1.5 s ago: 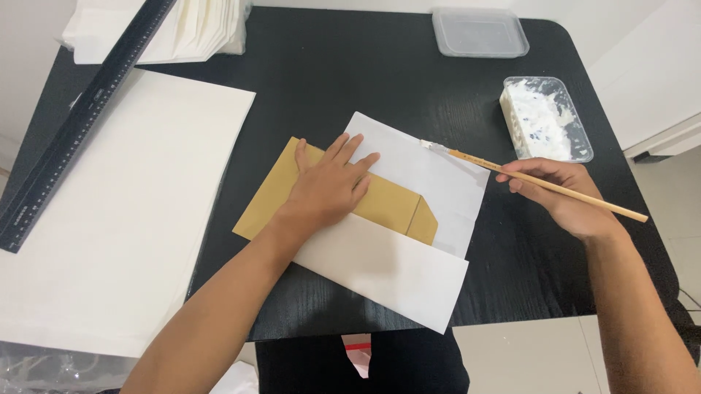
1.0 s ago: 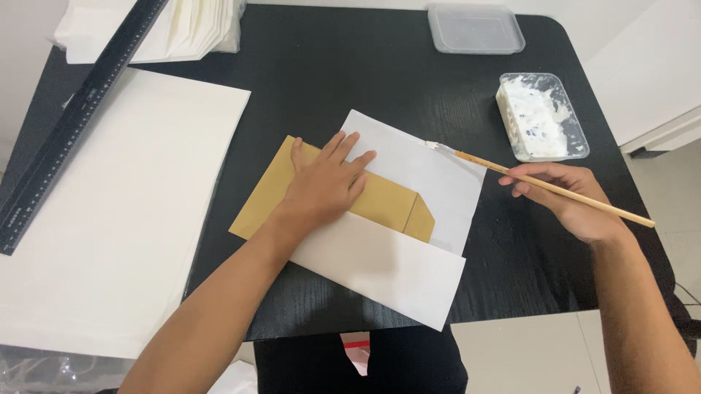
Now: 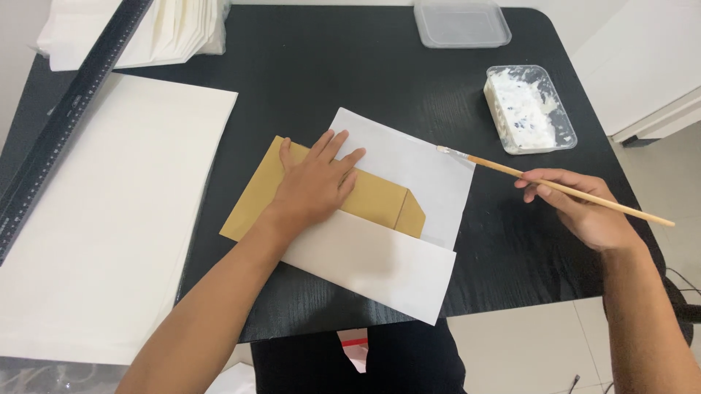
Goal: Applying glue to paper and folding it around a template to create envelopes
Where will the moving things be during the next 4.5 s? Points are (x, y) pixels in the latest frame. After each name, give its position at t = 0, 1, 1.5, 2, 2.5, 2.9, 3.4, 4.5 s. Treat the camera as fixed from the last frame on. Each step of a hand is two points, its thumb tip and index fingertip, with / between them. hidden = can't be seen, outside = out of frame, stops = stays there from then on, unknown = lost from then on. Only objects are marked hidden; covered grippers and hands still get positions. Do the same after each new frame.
wooden-handled glue brush: (554, 186) (583, 202) (653, 151) (664, 120) (664, 113) (659, 101) (653, 97) (659, 104)
right hand: (539, 188)/(524, 178) (566, 205)/(545, 195) (657, 163)/(656, 155) (646, 118)/(637, 121) (648, 115)/(631, 120) (626, 111)/(612, 113) (624, 110)/(606, 132) (653, 107)/(638, 107)

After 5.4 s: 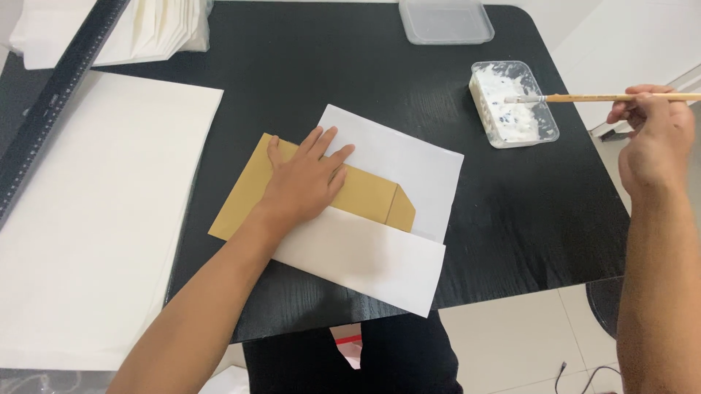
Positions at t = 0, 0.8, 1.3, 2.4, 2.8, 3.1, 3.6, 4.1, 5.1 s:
wooden-handled glue brush: (627, 97) (639, 99) (631, 104) (626, 98) (612, 96) (612, 96) (608, 98) (608, 97) (461, 106)
right hand: (639, 99)/(632, 94) (633, 102)/(620, 100) (624, 104)/(613, 103) (615, 99)/(604, 99) (598, 103)/(585, 103) (599, 100)/(587, 100) (595, 102)/(585, 101) (594, 102)/(584, 99) (425, 104)/(418, 101)

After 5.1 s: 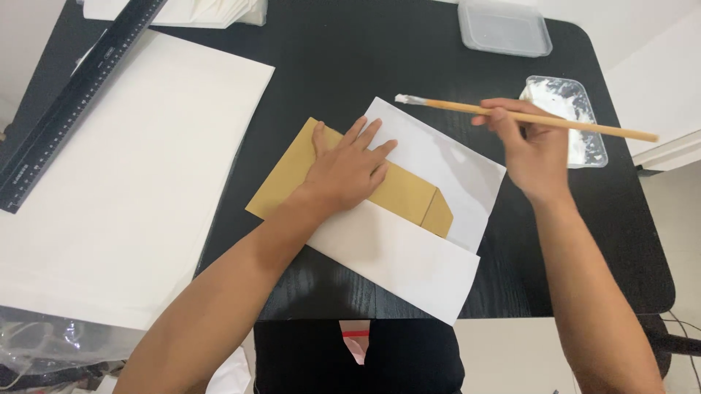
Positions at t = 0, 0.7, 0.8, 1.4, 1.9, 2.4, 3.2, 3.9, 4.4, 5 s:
wooden-handled glue brush: (526, 117) (482, 118) (482, 120) (483, 129) (492, 136) (500, 144) (515, 156) (532, 168) (537, 177) (545, 185)
right hand: (487, 110)/(480, 105) (452, 110)/(444, 106) (453, 112)/(443, 108) (455, 122)/(444, 114) (462, 129)/(454, 120) (470, 138)/(461, 127) (488, 151)/(478, 141) (508, 163)/(496, 156) (517, 174)/(503, 169) (521, 182)/(509, 178)

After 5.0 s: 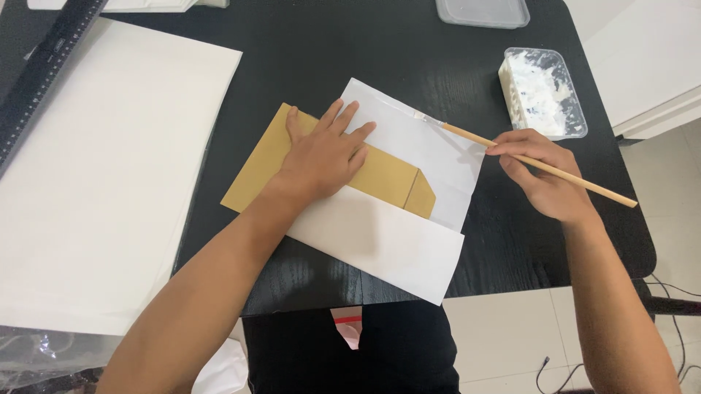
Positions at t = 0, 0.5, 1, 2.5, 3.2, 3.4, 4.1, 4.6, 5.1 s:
wooden-handled glue brush: (525, 159) (529, 162) (538, 165) (554, 194) (549, 221) (581, 220) (661, 101) (653, 71) (649, 47)
right hand: (501, 157)/(489, 154) (508, 157)/(497, 144) (518, 163)/(505, 155) (537, 195)/(520, 185) (538, 220)/(514, 217) (565, 216)/(547, 207) (624, 94)/(623, 102) (632, 68)/(629, 72) (610, 53)/(603, 53)

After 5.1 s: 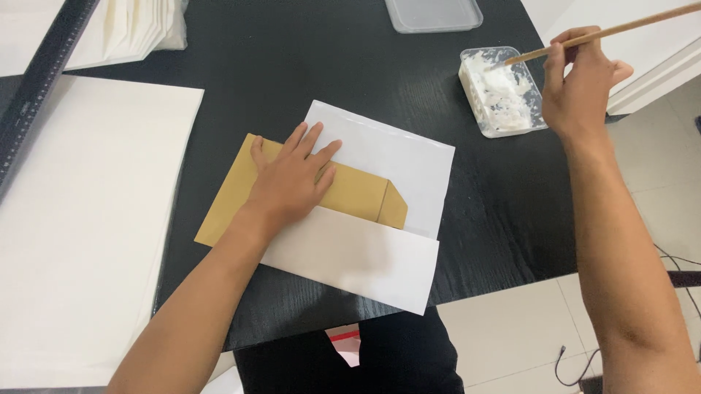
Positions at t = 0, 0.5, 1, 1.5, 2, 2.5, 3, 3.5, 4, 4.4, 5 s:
wooden-handled glue brush: (592, 36) (584, 29) (582, 32) (587, 40) (604, 43) (604, 41) (605, 45) (604, 48) (544, 99) (536, 121) (526, 121)
right hand: (556, 45)/(550, 46) (553, 45)/(543, 39) (544, 44)/(536, 42) (561, 57)/(550, 53) (588, 56)/(572, 55) (584, 54)/(576, 49) (589, 55)/(581, 51) (607, 41)/(603, 48) (535, 100)/(531, 95) (517, 117)/(512, 116) (496, 120)/(499, 118)

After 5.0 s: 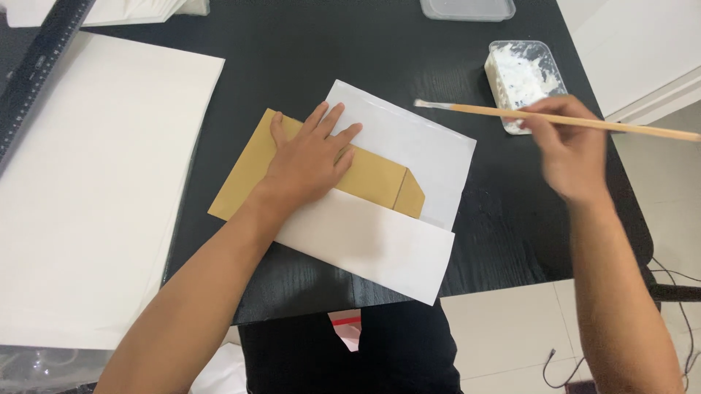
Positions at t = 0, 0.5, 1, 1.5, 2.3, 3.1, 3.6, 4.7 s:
wooden-handled glue brush: (556, 119) (468, 98) (478, 106) (577, 140) (589, 162) (607, 175) (602, 175) (534, 80)
right hand: (525, 116)/(528, 114) (440, 96)/(437, 92) (454, 103)/(451, 95) (556, 132)/(551, 134) (563, 153)/(556, 154) (580, 169)/(577, 166) (577, 167)/(573, 163) (491, 83)/(489, 82)

